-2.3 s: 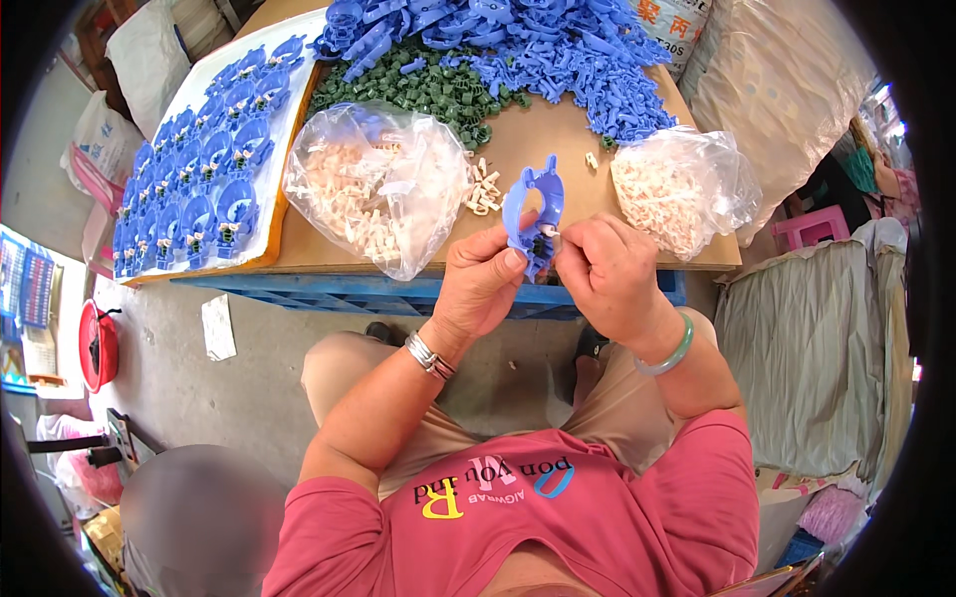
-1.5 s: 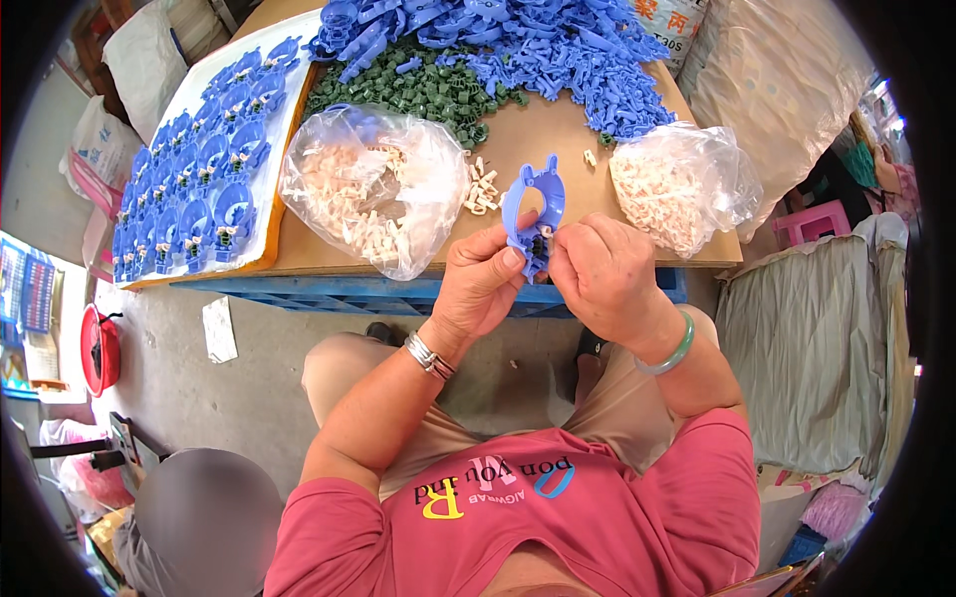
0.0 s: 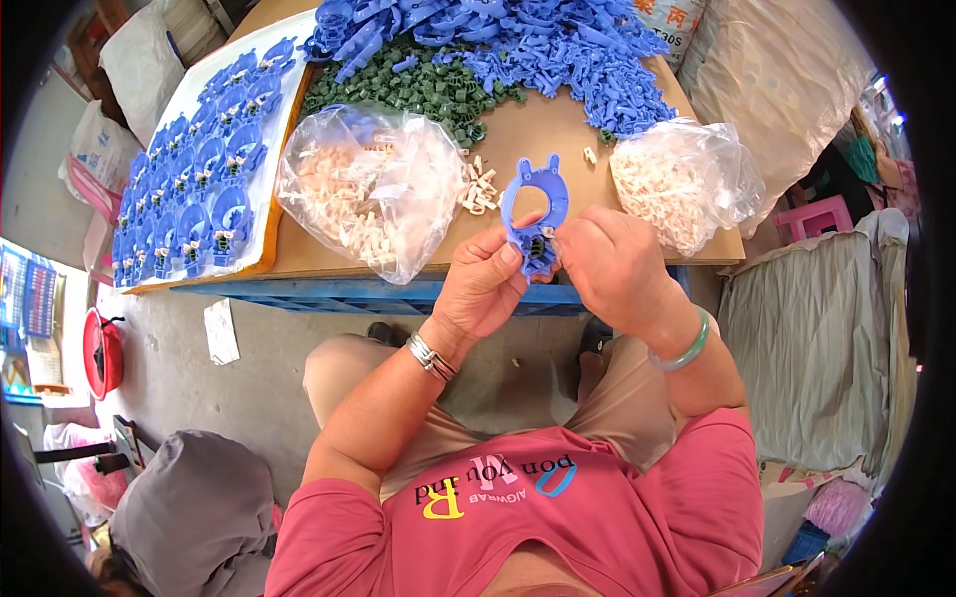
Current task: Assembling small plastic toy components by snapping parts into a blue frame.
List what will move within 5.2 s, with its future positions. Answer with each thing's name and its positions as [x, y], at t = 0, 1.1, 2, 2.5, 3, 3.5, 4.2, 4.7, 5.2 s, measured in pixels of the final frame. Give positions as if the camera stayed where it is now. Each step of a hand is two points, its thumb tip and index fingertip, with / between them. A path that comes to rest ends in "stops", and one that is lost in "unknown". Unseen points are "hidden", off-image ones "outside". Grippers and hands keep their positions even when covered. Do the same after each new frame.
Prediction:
blue bear-shaped toy frame: [533, 218] [530, 215] [567, 238] [573, 247] [571, 251] [564, 259] [563, 259] [543, 220] [543, 222]
small cream plastic peg: hidden hidden hidden hidden hidden hidden hidden [569, 226] [550, 252]
left hand: [514, 247]/[541, 214] [512, 242]/[536, 208] [542, 242]/[572, 234] [549, 251]/[578, 248] [547, 251]/[574, 247] [544, 250]/[571, 244] [542, 250]/[568, 242] [520, 235]/[548, 216] [528, 249]/[553, 214]
right hand: [571, 251]/[573, 242] [562, 230]/[572, 222] [502, 147]/[495, 144] [510, 173]/[498, 165] [491, 196]/[487, 194] [486, 204]/[476, 199] [483, 200]/[473, 200] [584, 230]/[572, 213] [570, 269]/[567, 259]

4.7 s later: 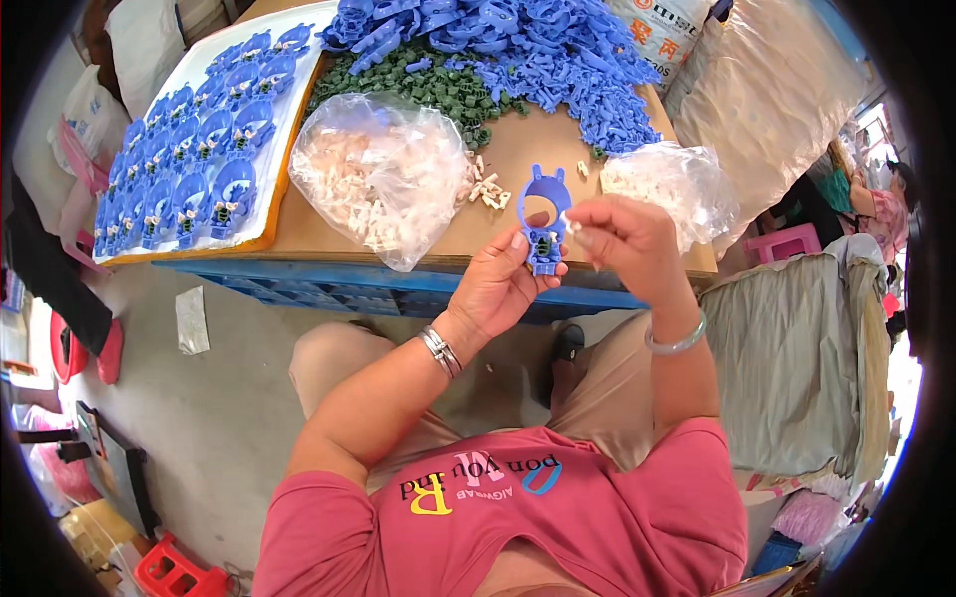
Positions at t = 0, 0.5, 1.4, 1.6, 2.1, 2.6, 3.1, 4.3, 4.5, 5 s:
blue bear-shaped toy frame: [544, 221] [545, 222] [546, 222] [547, 222] [550, 223] [561, 234] stops
small cream plastic peg: [572, 225] [553, 248] stops
left hand: [522, 233]/[547, 218] [531, 245]/[553, 216] [530, 247]/[553, 217] [532, 250]/[554, 217] [534, 250]/[555, 216] [539, 248]/[562, 230] [536, 242]/[562, 222] stops
right hand: [585, 230]/[575, 214] [570, 264]/[569, 254] [563, 261]/[566, 248] [569, 263]/[572, 251] [566, 262]/[571, 257] [573, 270]/[574, 259] [600, 247]/[597, 238] [575, 263]/[572, 255] [579, 251]/[578, 240] [572, 266]/[572, 251]

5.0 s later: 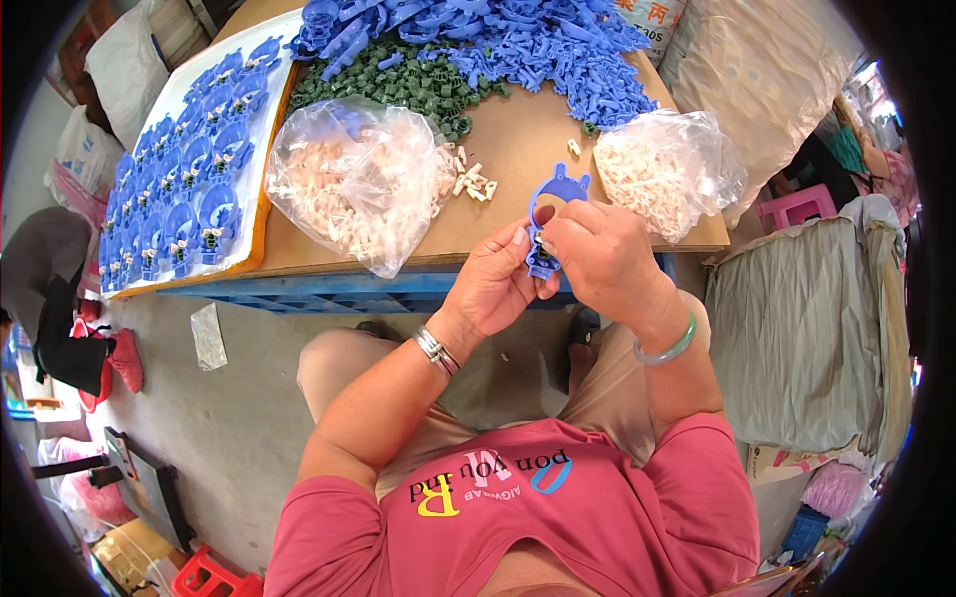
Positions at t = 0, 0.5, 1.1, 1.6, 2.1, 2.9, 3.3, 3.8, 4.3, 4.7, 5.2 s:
blue bear-shaped toy frame: [550, 221] [547, 218] [545, 214] [541, 214] [544, 214] [539, 210] [528, 204] [543, 216] stops
left hand: [522, 229]/[551, 214] [517, 227]/[544, 206] [516, 230]/[538, 201] [516, 240]/[534, 205] [515, 235]/[541, 201] [518, 230]/[538, 204] [503, 216]/[529, 201] [510, 221]/[544, 215] [519, 227]/[549, 222] [518, 227]/[547, 213] [514, 243]/[542, 211]

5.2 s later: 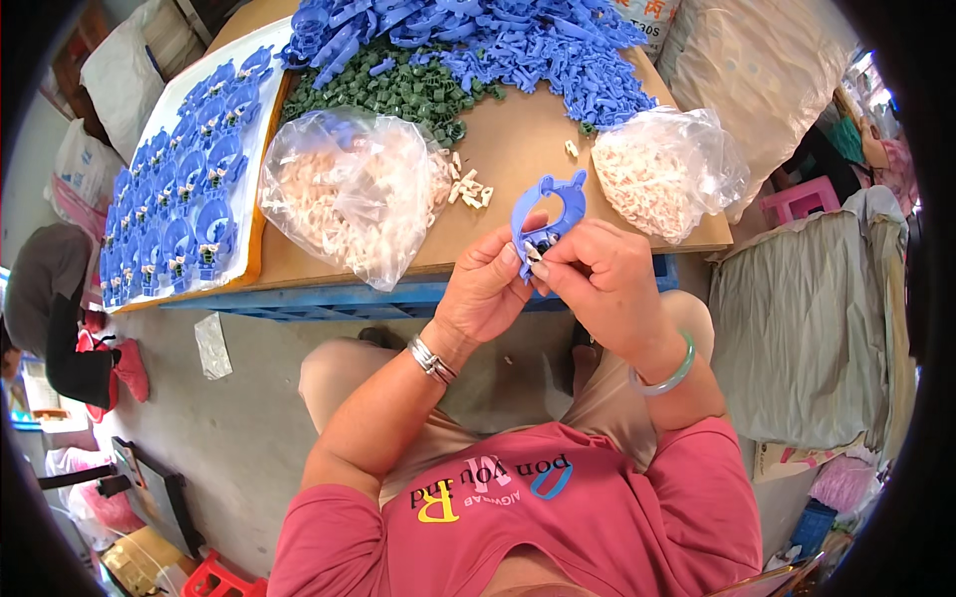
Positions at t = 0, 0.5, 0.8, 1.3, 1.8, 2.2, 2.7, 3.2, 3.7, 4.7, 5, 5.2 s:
small cream plastic peg: [533, 254] [535, 251] [533, 249] [534, 248] [530, 242] [531, 242] [531, 241] [531, 241] [528, 240] [522, 238] [517, 238] [513, 238]
left hand: [510, 251]/[540, 217] [513, 254]/[535, 215] [511, 250]/[547, 226] [512, 245]/[548, 229] [508, 238]/[545, 222] [514, 238]/[547, 223] [514, 236]/[541, 217] [511, 232]/[541, 217] [519, 241]/[546, 219] [532, 253]/[530, 204] [527, 251]/[522, 208] [525, 247]/[524, 218]
right hand: [550, 265]/[561, 265] [554, 260]/[561, 259] [551, 259]/[555, 254] [559, 244]/[558, 237] [584, 226]/[580, 216] [563, 256]/[555, 246] [557, 265]/[554, 250] [563, 244]/[560, 236] [556, 260]/[557, 251] [555, 235]/[552, 189] [547, 248]/[550, 184] [542, 246]/[549, 186]

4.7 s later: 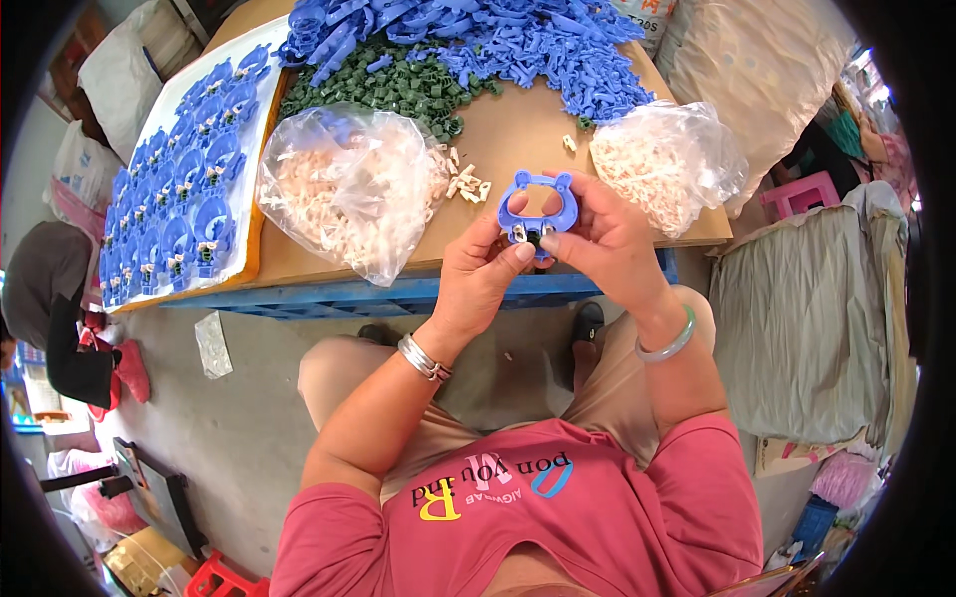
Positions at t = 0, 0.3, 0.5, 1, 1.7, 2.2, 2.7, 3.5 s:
blue bear-shaped toy frame: [536, 216] [533, 217] [531, 217] [537, 210] [525, 203] [525, 199] [517, 195] [507, 193]
left hand: [529, 247]/[526, 198] [524, 246]/[519, 203] [522, 241]/[521, 212] [515, 230]/[521, 195] [506, 226]/[519, 201] [498, 222]/[517, 201] [492, 217]/[511, 197] [481, 209]/[499, 202]
right hand: [552, 229]/[548, 183] [544, 242]/[546, 178] [539, 241]/[545, 181] [565, 205]/[553, 166] [576, 182]/[568, 159] [556, 197]/[552, 159] [542, 214]/[543, 158] [583, 110]/[582, 107]

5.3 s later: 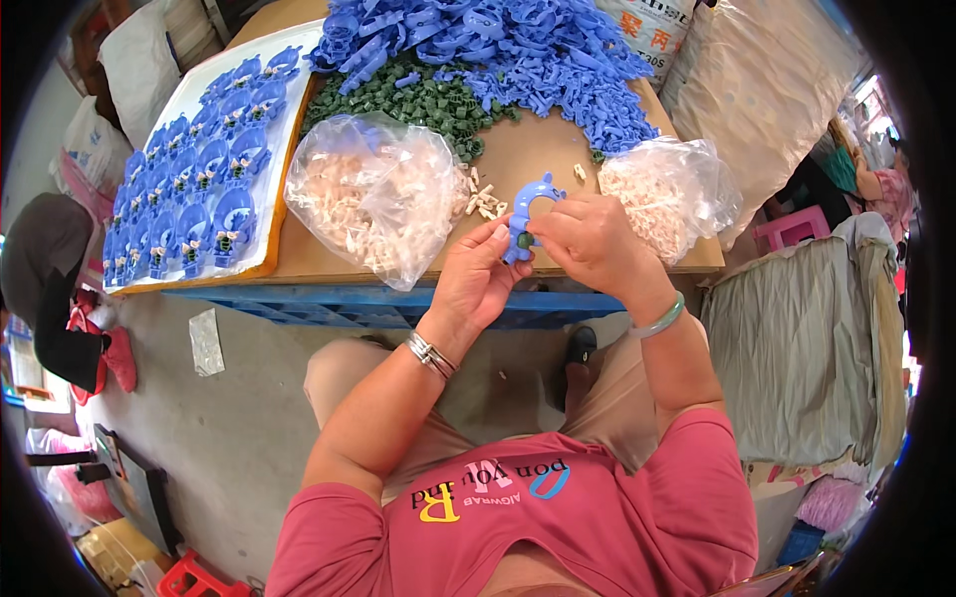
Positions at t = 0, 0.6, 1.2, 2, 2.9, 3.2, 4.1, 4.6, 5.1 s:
blue bear-shaped toy frame: [527, 218] [521, 198] [516, 187] [545, 201] [506, 176] [510, 188] [521, 204] [511, 190] [513, 192]
small blue toy arm piece: hidden [568, 222] [568, 255] hidden [578, 206] [546, 223] [535, 224] [520, 214] [523, 215]
left hand: [504, 231]/[519, 217] [513, 233]/[511, 204] [507, 238]/[517, 206] [526, 255]/[547, 207] [484, 212]/[485, 189] [472, 205]/[485, 190] [490, 217]/[502, 205] [478, 213]/[489, 196] [486, 213]/[495, 192]
right hand: [549, 236]/[543, 227] [538, 227]/[538, 216] [540, 227]/[536, 221] [552, 243]/[548, 240] [599, 192]/[587, 198] [568, 215]/[559, 212] [550, 220]/[542, 212] [539, 205]/[535, 200] [542, 207]/[537, 205]

